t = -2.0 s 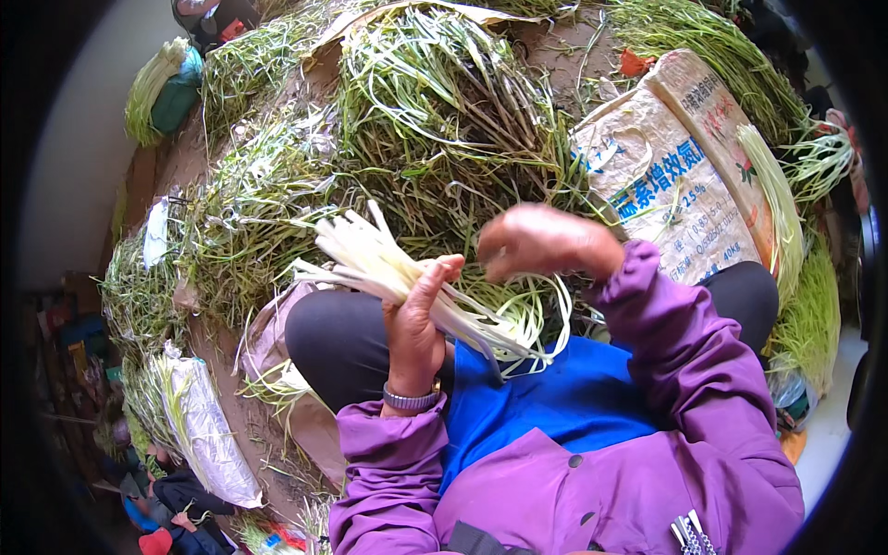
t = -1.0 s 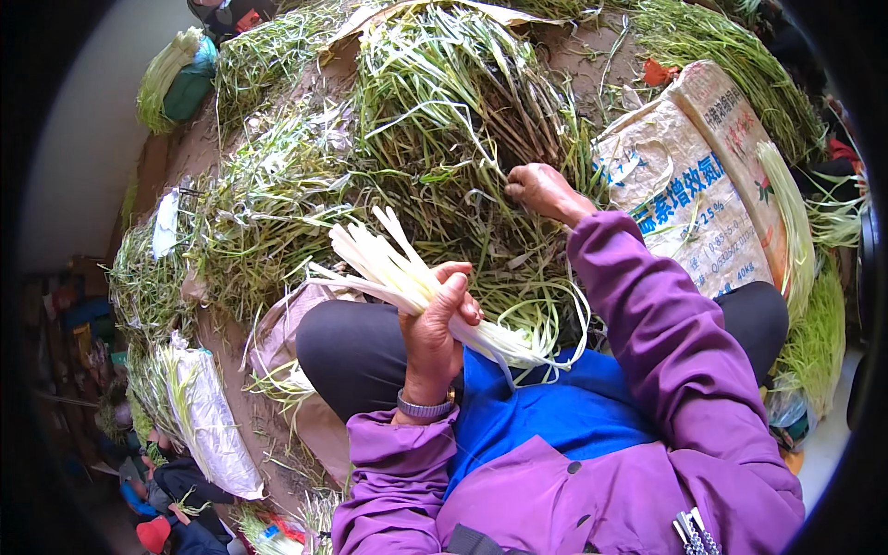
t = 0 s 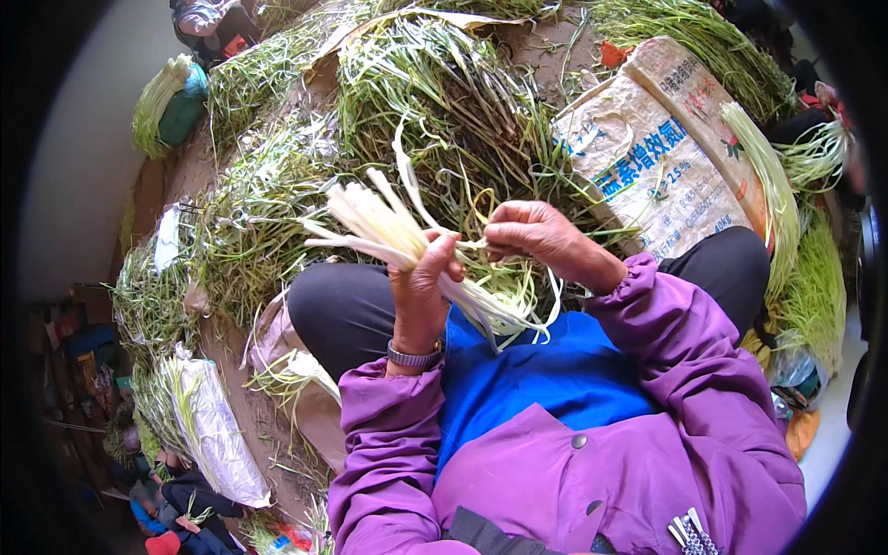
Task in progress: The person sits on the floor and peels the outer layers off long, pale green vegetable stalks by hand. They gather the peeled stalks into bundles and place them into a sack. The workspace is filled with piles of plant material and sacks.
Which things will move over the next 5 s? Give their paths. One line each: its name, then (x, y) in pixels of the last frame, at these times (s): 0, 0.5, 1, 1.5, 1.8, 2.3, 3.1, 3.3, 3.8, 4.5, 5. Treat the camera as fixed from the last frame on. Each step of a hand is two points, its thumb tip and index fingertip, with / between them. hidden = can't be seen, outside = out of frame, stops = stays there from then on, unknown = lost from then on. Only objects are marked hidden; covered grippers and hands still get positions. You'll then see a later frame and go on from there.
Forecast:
bundle of peeled pale green stalks: (433, 271) (408, 270) (419, 268) (382, 273) (379, 273) (432, 269) (402, 254) (400, 254) (422, 253) (432, 258) (370, 268)
long pale green stalk: (416, 201) (434, 227) (458, 228) (430, 206) (404, 192) (497, 196) hidden hidden hidden hidden hidden
long pale green stalk: hidden hidden hidden hidden hidden hidden (428, 89) (430, 94) (435, 178) (431, 209) (421, 199)
left hand: (445, 239)/(449, 233) (385, 230)/(395, 223) (422, 231)/(427, 227) (333, 238)/(342, 230) (319, 244)/(330, 235) (436, 236)/(446, 227) (420, 238)/(429, 223) (416, 234)/(428, 226) (439, 228)/(442, 221) (446, 232)/(448, 225) (304, 243)/(312, 243)
right hand: (492, 221)/(490, 229) (505, 230)/(495, 231) (467, 240)/(463, 249) (606, 165)/(609, 165) (591, 222)/(589, 211) (501, 170)/(488, 186) (460, 115)/(461, 116) (463, 116)/(463, 114) (494, 236)/(495, 227) (478, 188)/(466, 203) (633, 117)/(621, 119)

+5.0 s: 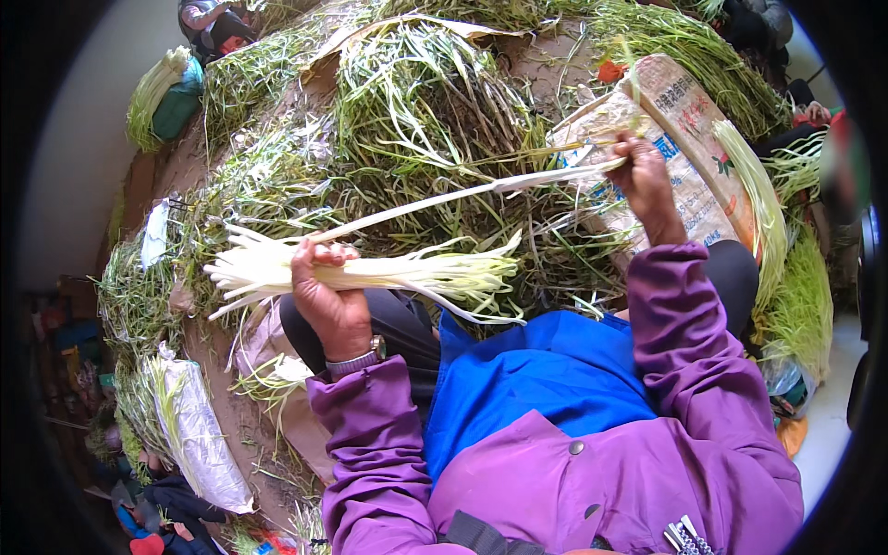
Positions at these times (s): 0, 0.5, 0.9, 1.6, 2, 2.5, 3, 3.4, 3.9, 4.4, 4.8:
bundle of peeled pale green stalks: (368, 272) (360, 276) (411, 277) (409, 262) (404, 267) (420, 270) (364, 275) (373, 271) (412, 281) (430, 274) (428, 269)
long pale green stalk: (423, 204) (402, 203) (480, 199) hidden hidden hidden hidden hidden hidden hidden hidden
long pale green stalk: (409, 143) (409, 143) (409, 143) (419, 161) (399, 201) (409, 199) (431, 194) (419, 207) (517, 163) (401, 183) (406, 176)
left hand: (302, 243)/(310, 244) (288, 247)/(299, 243) (391, 236)/(408, 234) (405, 230)/(411, 222) (413, 232)/(411, 228) (434, 239)/(429, 235) (290, 249)/(302, 244) (308, 241)/(320, 233) (419, 241)/(424, 234) (439, 236)/(440, 228) (438, 234)/(440, 227)
right hand: (632, 132)/(620, 134) (608, 208)/(614, 209) (486, 175)/(456, 183) (475, 193)/(486, 185) (472, 241)/(469, 234) (453, 236)/(448, 245) (594, 143)/(591, 149) (537, 227)/(536, 215) (526, 140)/(516, 148) (464, 253)/(462, 248) (463, 256)/(465, 252)

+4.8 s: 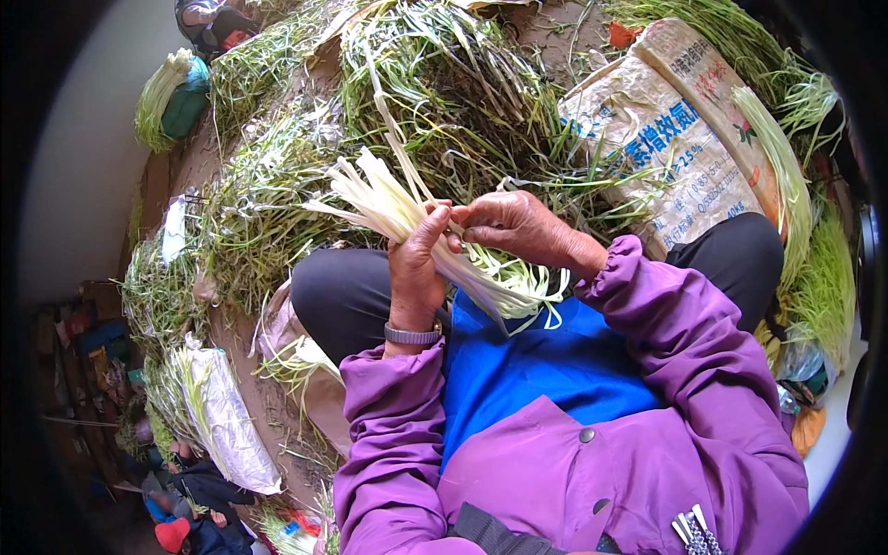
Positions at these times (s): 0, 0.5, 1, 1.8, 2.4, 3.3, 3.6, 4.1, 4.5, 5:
bundle of peeled pale green stalks: (433, 247) (446, 255) (434, 266) (430, 259) (434, 246) (361, 278) (378, 296) (453, 296) (481, 292) (247, 275)
long pale green stalk: (402, 155) (446, 165) (524, 174) (436, 167) hidden hidden hidden hidden hidden hidden
left hand: (441, 212)/(444, 204) (464, 220)/(465, 213) (458, 246)/(461, 238) (436, 219)/(434, 203) (400, 206)/(405, 200) (333, 248)/(345, 216) (387, 269)/(401, 250) (507, 328)/(511, 288) (543, 329)/(537, 307) (61, 257)/(79, 233)
right hand: (470, 233)/(472, 228) (507, 162)/(497, 176) (712, 22)/(699, 13) (481, 221)/(481, 224) (681, 164)/(694, 169) (508, 271)/(510, 256) (435, 201)/(433, 188) (432, 333)/(410, 313) (453, 294)/(400, 267) (458, 320)/(440, 307)

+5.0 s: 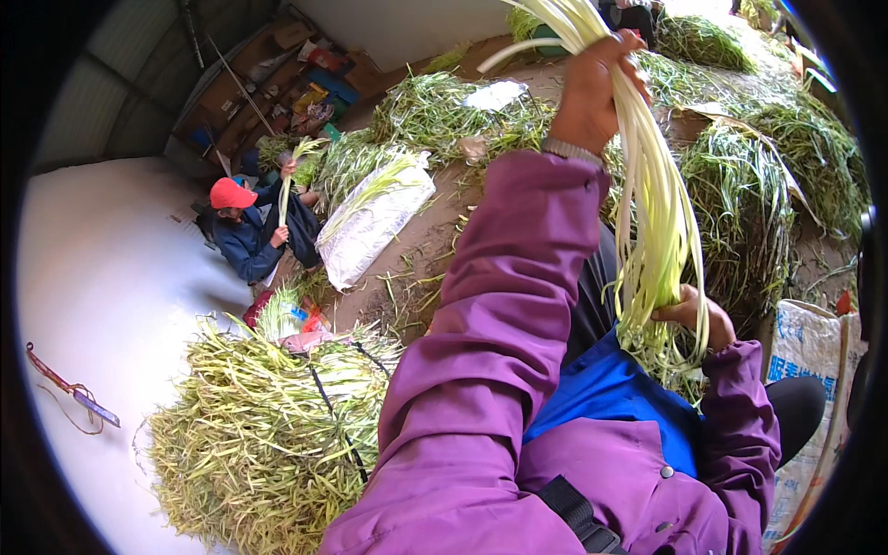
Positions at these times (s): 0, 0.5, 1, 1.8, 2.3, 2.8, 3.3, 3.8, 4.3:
bundle of peeled pale green stalks: (645, 160) (608, 109) (654, 74) (700, 153) (710, 118) (605, 257) (615, 241) (621, 263) (603, 271)
left hand: (622, 35)/(635, 45) outside outside (664, 51)/(664, 56) (670, 37)/(672, 41) (496, 159)/(512, 157) (514, 154)/(542, 142) (559, 212)/(572, 205) (514, 187)/(534, 183)
right hand: (655, 319)/(650, 306) (695, 322)/(692, 325) (768, 254)/(773, 240) (656, 350)/(654, 346) (661, 227)/(666, 227) (717, 363)/(723, 364) (578, 260)/(594, 207) (584, 253)/(590, 245) (735, 276)/(737, 274)

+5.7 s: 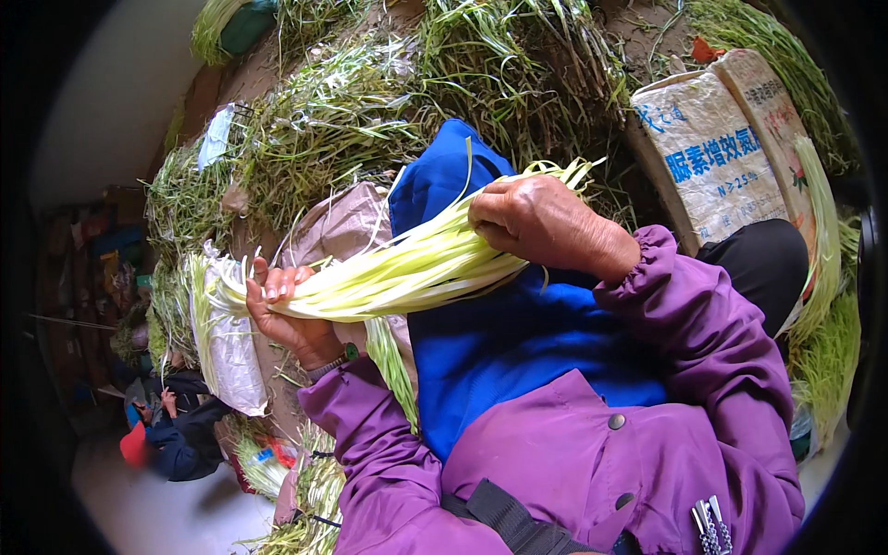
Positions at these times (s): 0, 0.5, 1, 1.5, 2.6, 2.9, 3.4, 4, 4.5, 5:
bundle of peeled pale green stalks: (388, 277) (405, 265) (403, 224) (387, 225) (395, 235) (405, 255) (407, 259) (395, 271) stops
left hand: (246, 284)/(257, 258) (247, 276)/(260, 255) (236, 250)/(246, 238) (238, 249)/(248, 238) (243, 284)/(251, 271) (250, 299)/(258, 282) (258, 293)/(266, 276) (253, 295)/(261, 275) (244, 299)/(252, 277) (243, 293)/(253, 272)
right hand: (486, 226)/(488, 220) (550, 251)/(558, 243) (555, 159)/(550, 169) (519, 250)/(521, 225) (550, 222)/(547, 202) (556, 306)/(553, 300) (524, 184)/(524, 166) (465, 212)/(469, 205) (460, 218)/(466, 213) (458, 200)/(465, 201)

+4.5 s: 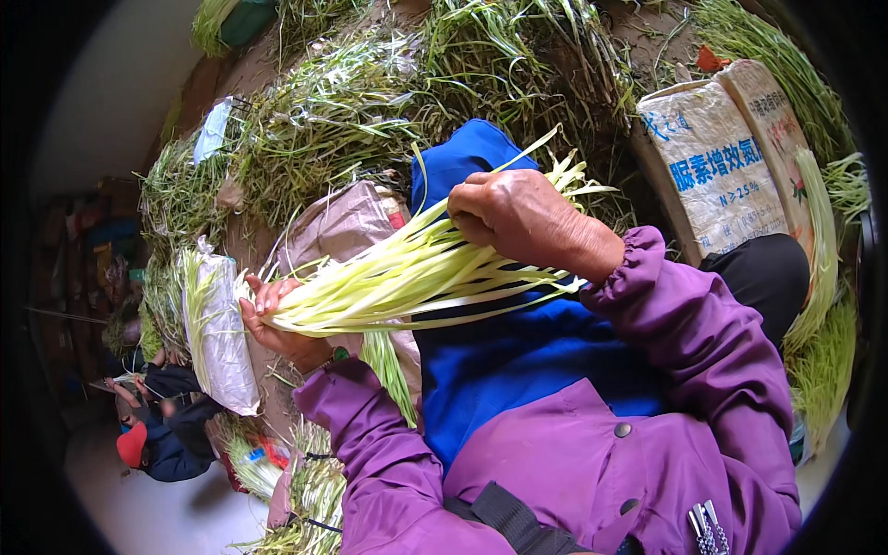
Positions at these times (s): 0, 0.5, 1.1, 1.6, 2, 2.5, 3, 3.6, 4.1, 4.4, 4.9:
bundle of peeled pale green stalks: (391, 280) (393, 280) (406, 274) (407, 276) (411, 276) (409, 272) (408, 270) (406, 273) (413, 275) (413, 268) (406, 275)
left hand: (238, 301)/(247, 278) (238, 294)/(248, 273) (241, 294)/(251, 276) (241, 296)/(252, 275) (243, 287)/(255, 266) (242, 288)/(254, 266) (238, 281)/(249, 259) (242, 285)/(253, 262) (245, 273)/(259, 251) (238, 280)/(249, 259) (230, 300)/(239, 285)
right hand: (468, 223)/(475, 219) (468, 205)/(474, 206) (600, 119)/(595, 95) (542, 165)/(552, 163) (546, 161)/(552, 161) (556, 180)/(556, 149) (524, 145)/(522, 123) (489, 229)/(492, 220) (498, 192)/(504, 185) (594, 146)/(593, 146) (691, 135)/(691, 136)

